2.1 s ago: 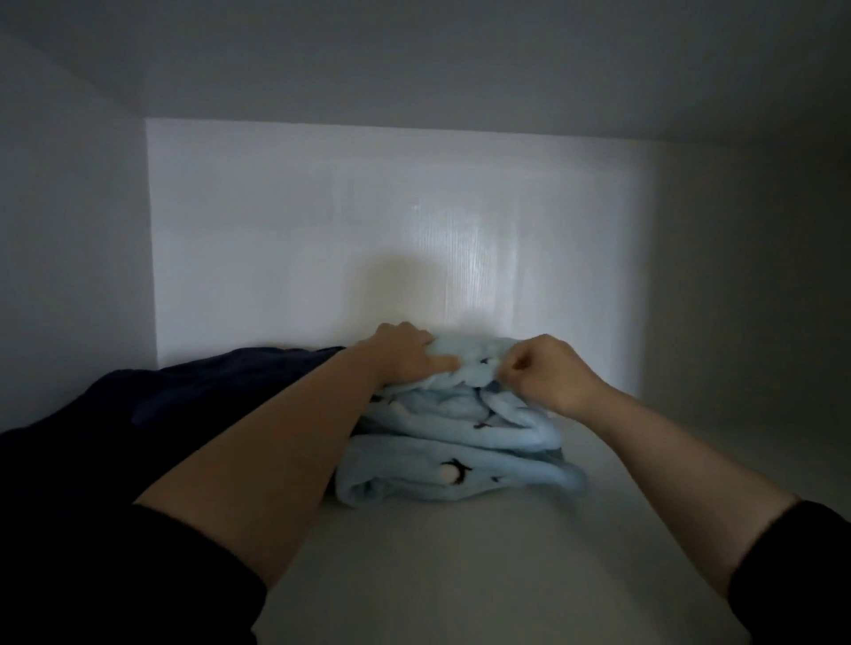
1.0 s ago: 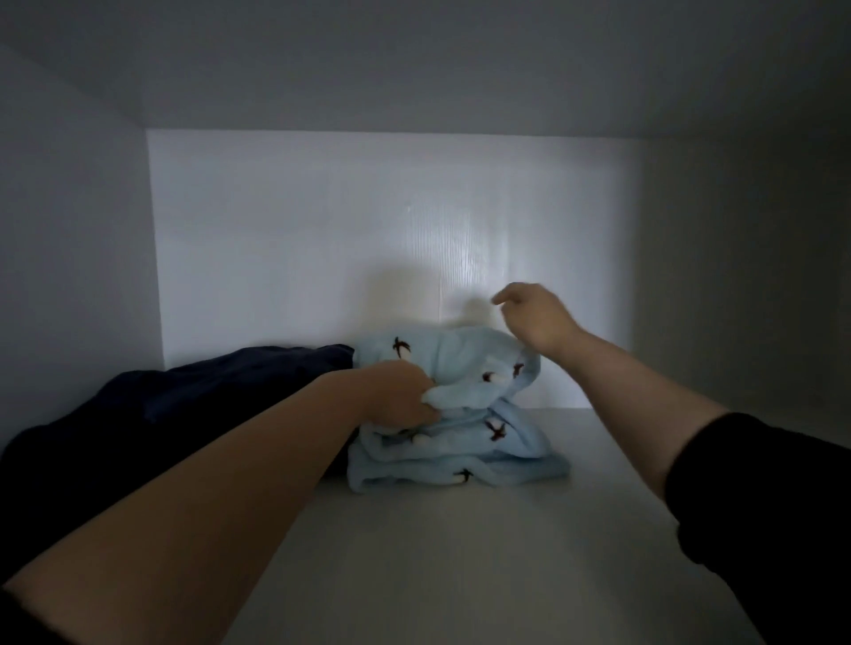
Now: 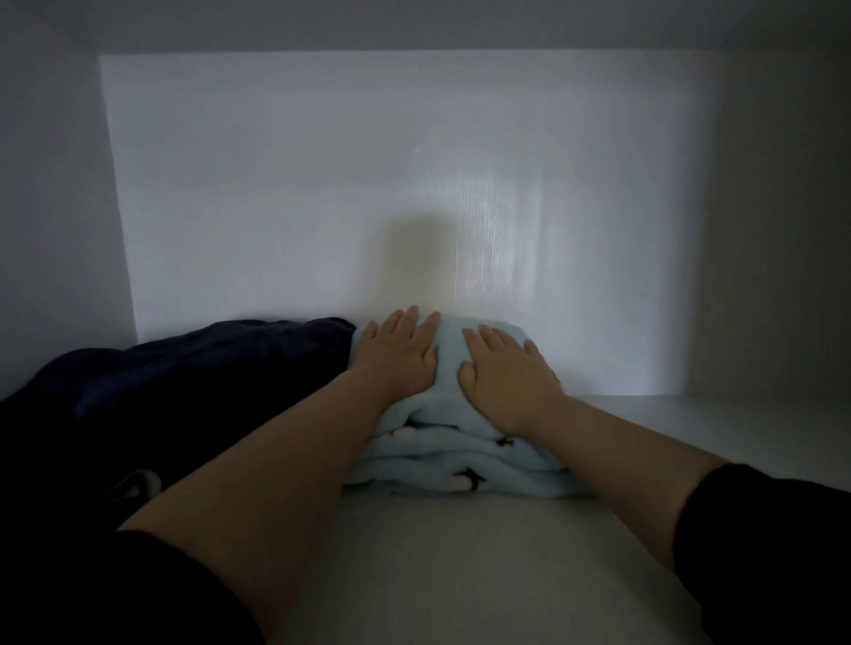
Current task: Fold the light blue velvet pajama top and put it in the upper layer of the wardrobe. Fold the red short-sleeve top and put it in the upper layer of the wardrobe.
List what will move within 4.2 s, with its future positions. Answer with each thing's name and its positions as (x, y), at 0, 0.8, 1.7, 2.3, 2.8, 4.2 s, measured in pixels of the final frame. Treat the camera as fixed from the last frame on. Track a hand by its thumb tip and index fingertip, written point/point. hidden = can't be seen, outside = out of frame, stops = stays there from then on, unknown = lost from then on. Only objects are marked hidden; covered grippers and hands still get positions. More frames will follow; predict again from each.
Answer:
light blue velvet pajama top: (452, 412) (478, 400) hidden hidden hidden hidden
left hand: (434, 342)/(431, 307) (446, 373)/(435, 330) unknown
right hand: (462, 360)/(468, 324) (504, 380)/(510, 335) unknown

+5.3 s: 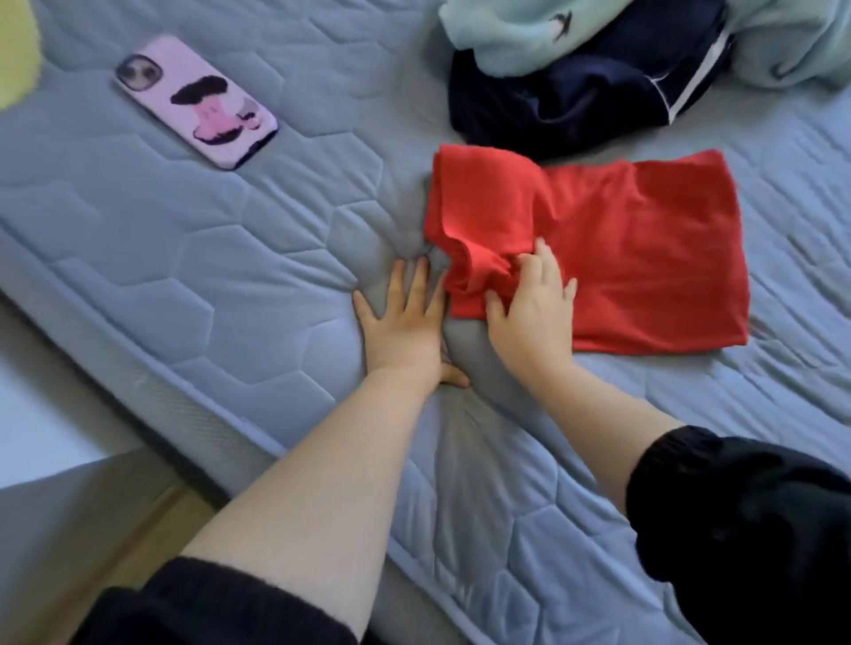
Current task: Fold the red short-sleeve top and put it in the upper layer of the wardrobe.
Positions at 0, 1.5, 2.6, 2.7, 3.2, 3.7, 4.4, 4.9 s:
red short-sleeve polo shirt: (588, 250) outside outside outside outside hidden hidden hidden
left hand: (470, 376)/(440, 263) outside (363, 576)/(338, 545) (358, 574)/(328, 539) (346, 574)/(336, 587) unknown
right hand: (499, 290)/(515, 265) outside (351, 522)/(302, 407) (319, 509)/(300, 393) (375, 514)/(400, 516) unknown

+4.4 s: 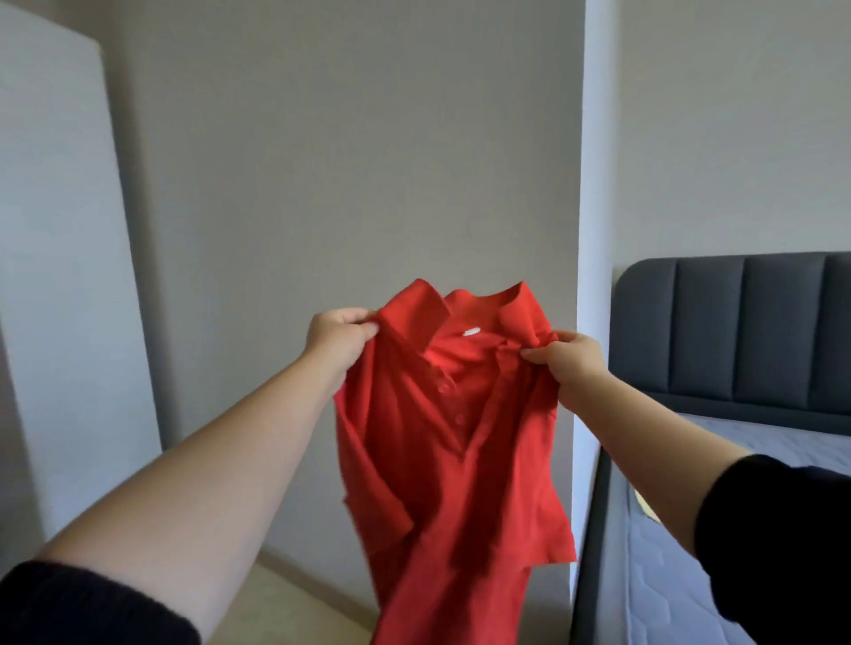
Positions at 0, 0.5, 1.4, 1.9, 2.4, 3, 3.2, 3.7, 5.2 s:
red short-sleeve polo shirt: (452, 479) (460, 514) (455, 600) (464, 612) (429, 614) (450, 620) (444, 613) (434, 622) (477, 635)
left hand: (377, 327)/(379, 315) (380, 391)/(383, 368) (363, 453)/(401, 431) (386, 447)/(414, 415) (373, 443)/(396, 406) (401, 433)/(409, 427) (417, 443)/(435, 420) (410, 461)/(424, 449) (447, 452)/(438, 470)
right hand: (518, 361)/(528, 342) (506, 394)/(515, 374) (528, 404)/(519, 400) (535, 486)/(507, 472) (514, 479)/(506, 477) (505, 483)/(507, 489) (525, 443)/(514, 449) (448, 442)/(447, 446) (466, 441)/(464, 450)

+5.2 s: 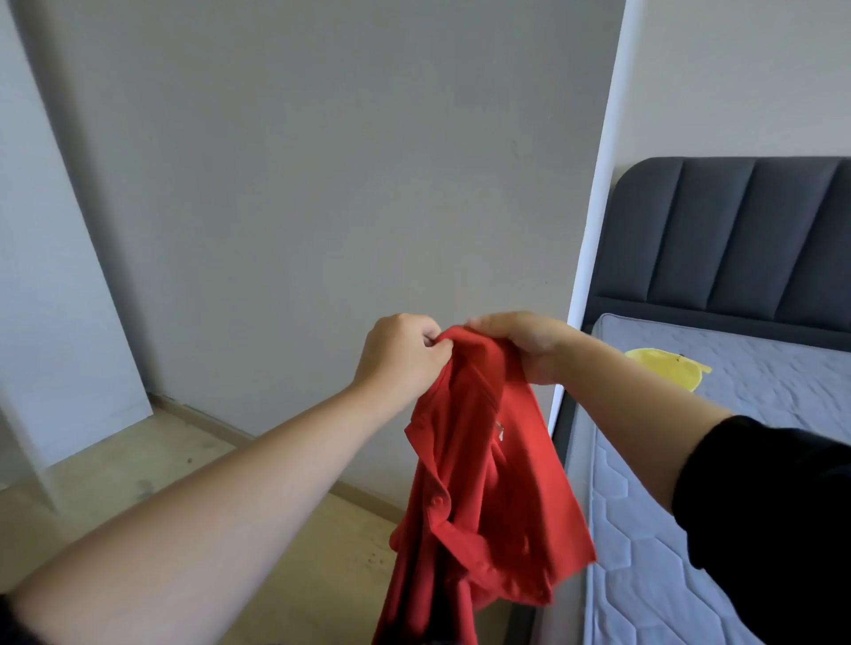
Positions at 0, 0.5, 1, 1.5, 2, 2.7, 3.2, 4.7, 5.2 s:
red short-sleeve polo shirt: (468, 512) (479, 502) (481, 508) (472, 487) (487, 470) (572, 406) (763, 541) outside outside
left hand: (442, 339)/(432, 358) (435, 314)/(423, 331) (420, 298)/(414, 316) (379, 300)/(391, 308) (395, 315)/(401, 319) (489, 185)/(464, 197) (641, 188)/(595, 207) outside/(679, 583) outside/(683, 597)
right hand: (462, 330)/(460, 339) (501, 389)/(507, 410) (499, 429)/(505, 383) (578, 357)/(567, 373) (550, 368)/(550, 360) (730, 188)/(724, 200) outside outside outside

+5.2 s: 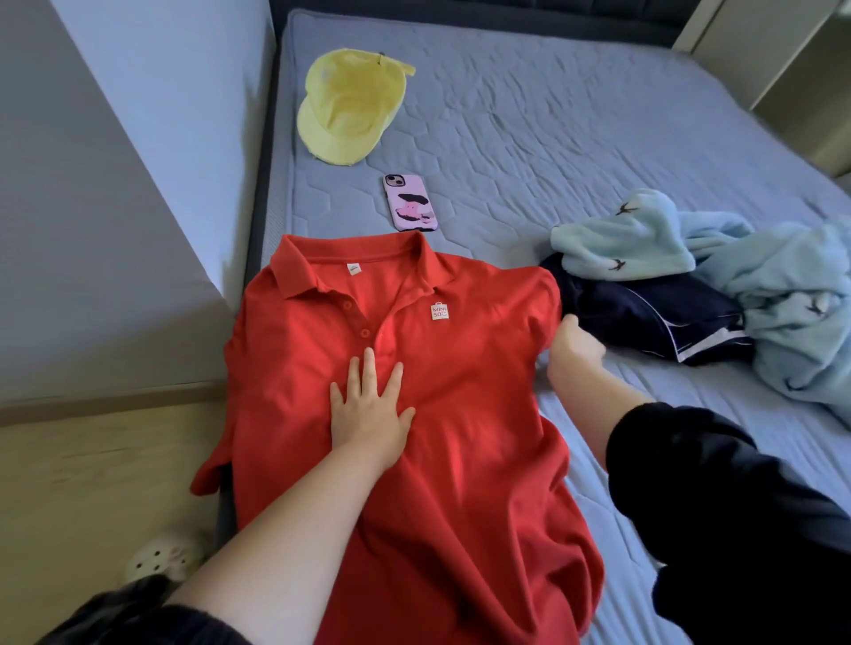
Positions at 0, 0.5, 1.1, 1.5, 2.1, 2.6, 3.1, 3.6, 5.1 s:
red short-sleeve polo shirt: (406, 446) (411, 451) (407, 456) (394, 453) (398, 456) (410, 457) (409, 498) (411, 480) (426, 535)
left hand: (412, 402)/(398, 356) (406, 427)/(395, 378) (406, 437)/(401, 388) (415, 433)/(408, 381) (424, 523)/(408, 479) (373, 641)/(392, 603) (329, 641)/(339, 586) (327, 644)/(350, 605) outside/(408, 596)
right hand: (572, 321)/(574, 343) (561, 313)/(570, 319) (463, 407)/(484, 371) (463, 413)/(485, 376) (465, 445)/(464, 406) outside/(473, 597) (512, 572)/(530, 591) (532, 619)/(508, 592) (642, 576)/(632, 534)

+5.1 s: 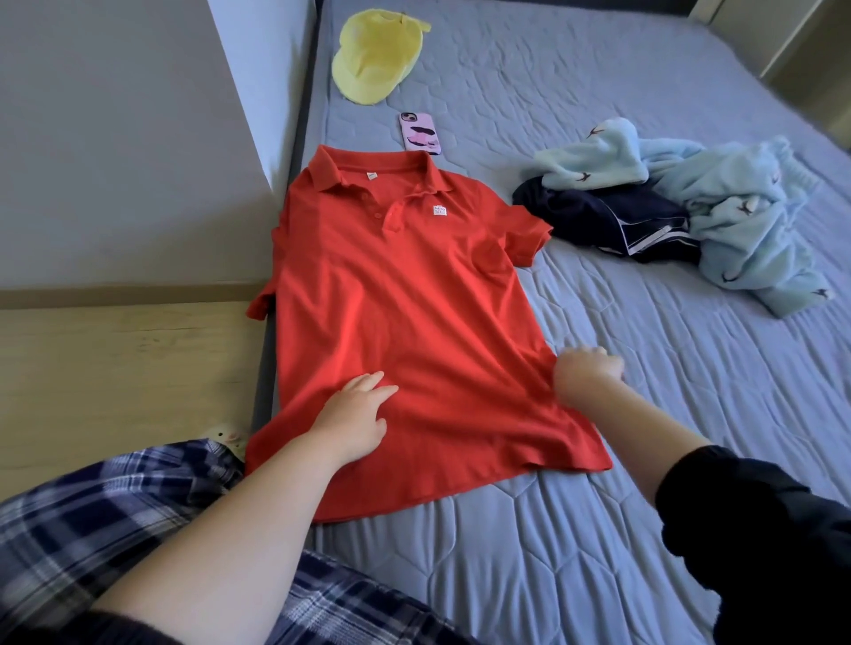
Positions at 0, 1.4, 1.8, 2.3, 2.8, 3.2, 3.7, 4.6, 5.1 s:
red short-sleeve polo shirt: (410, 339) (402, 322) (399, 302) (394, 296) (396, 300) (396, 307) (416, 324) (411, 318) (405, 305)
left hand: (381, 412)/(395, 376) (255, 310)/(269, 312) (264, 291)/(270, 302) (225, 251)/(227, 249) (331, 270)/(329, 246) (354, 279)/(345, 251) (424, 321)/(401, 278) stops
right hand: (566, 378)/(566, 359) (317, 297)/(321, 267) (322, 306)/(325, 274) (326, 289)/(330, 261) (357, 221)/(367, 225) (390, 249)/(384, 238) (522, 242)/(533, 268) (528, 232)/(534, 238) (437, 216)/(444, 187)

